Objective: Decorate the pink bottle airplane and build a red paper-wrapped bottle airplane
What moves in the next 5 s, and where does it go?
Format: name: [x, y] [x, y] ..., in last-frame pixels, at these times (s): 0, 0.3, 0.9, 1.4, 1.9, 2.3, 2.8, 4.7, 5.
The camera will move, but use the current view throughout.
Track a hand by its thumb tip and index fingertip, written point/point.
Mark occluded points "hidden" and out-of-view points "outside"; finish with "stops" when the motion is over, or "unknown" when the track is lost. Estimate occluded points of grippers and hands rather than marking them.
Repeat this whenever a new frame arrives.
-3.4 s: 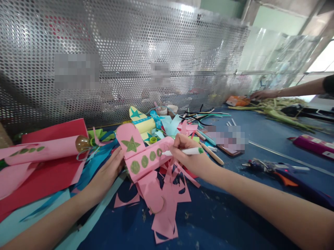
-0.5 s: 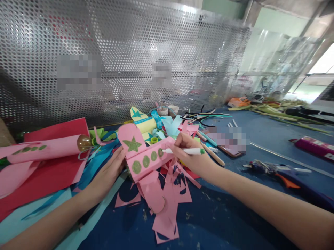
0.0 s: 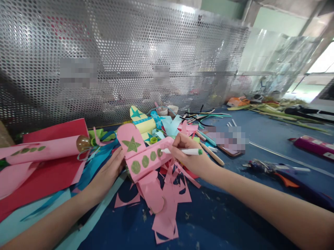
white marker with green end: [182, 151] [182, 152] [182, 153] [183, 153] [183, 153] [183, 152] [184, 152] [188, 145] [188, 146]
right hand: [169, 149]/[178, 151] [169, 150]/[178, 152] [169, 151]/[178, 153] [171, 151]/[179, 153] [171, 150]/[179, 153] [171, 150]/[179, 153] [171, 149]/[179, 152] [175, 142]/[183, 146] [176, 141]/[183, 145]

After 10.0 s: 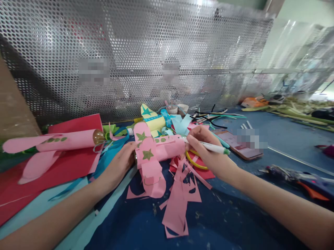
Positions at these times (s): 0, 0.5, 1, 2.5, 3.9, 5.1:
left hand: [140, 145]/[146, 145] [147, 152]/[148, 141] stops
right hand: [187, 136]/[191, 142] [187, 140]/[195, 143] [186, 144]/[193, 146] stops

